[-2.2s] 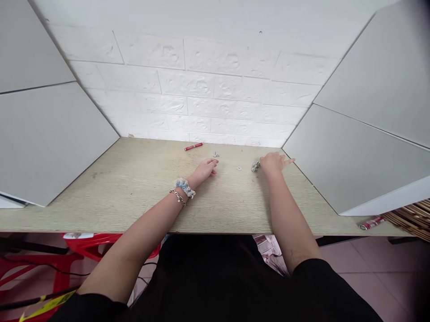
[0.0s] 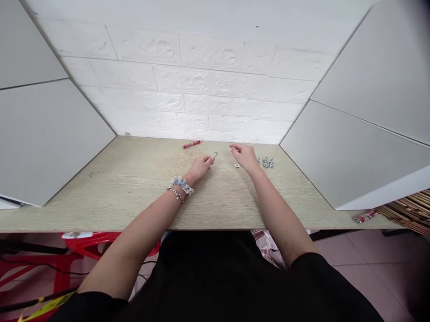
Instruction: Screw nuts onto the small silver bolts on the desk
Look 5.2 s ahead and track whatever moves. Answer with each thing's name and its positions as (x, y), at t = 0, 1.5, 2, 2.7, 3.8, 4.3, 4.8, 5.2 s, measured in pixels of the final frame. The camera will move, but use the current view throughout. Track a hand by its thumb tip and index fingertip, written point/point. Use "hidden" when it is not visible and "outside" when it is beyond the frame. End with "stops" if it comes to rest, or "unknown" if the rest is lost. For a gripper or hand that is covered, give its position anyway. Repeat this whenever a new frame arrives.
flat silver washer: (236, 165) (237, 168) (234, 169) (233, 168) (219, 158) (217, 157) stops
right hand: (233, 150)/(227, 149) (236, 169)/(237, 169) (234, 169)/(234, 169) (234, 171)/(235, 171) (222, 160)/(220, 159) (221, 158)/(218, 159) (219, 160)/(217, 161) (217, 162)/(215, 164)

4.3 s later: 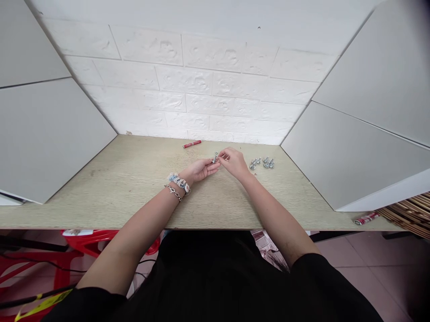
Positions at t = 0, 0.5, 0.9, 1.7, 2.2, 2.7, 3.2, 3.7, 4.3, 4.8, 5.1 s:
right hand: (221, 158)/(218, 159) (219, 160)/(217, 161) (217, 162)/(216, 164) (216, 164)/(214, 166) (214, 164)/(215, 167) (216, 161)/(216, 164) (215, 161)/(215, 162) (216, 159)/(216, 161) (215, 164)/(214, 166) stops

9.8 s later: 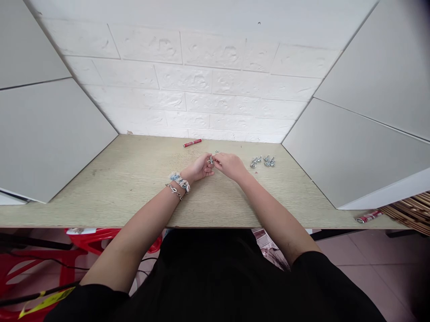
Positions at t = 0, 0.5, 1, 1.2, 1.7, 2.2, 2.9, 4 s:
right hand: (215, 161)/(214, 162) (217, 159)/(216, 160) (215, 162)/(214, 162) (216, 160)/(215, 162) (216, 161)/(215, 162) (221, 158)/(216, 157) (218, 155)/(219, 157) (220, 153)/(218, 148)

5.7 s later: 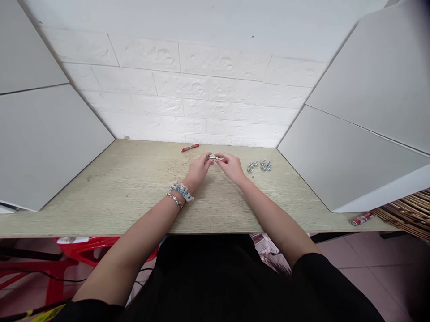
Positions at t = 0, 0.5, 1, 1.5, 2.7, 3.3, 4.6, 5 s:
right hand: (216, 160)/(214, 156) (216, 160)/(213, 155) (217, 157)/(215, 161) (220, 152)/(220, 168) (217, 160)/(214, 156) (217, 157)/(216, 166) (218, 156)/(216, 159) (221, 153)/(221, 166)

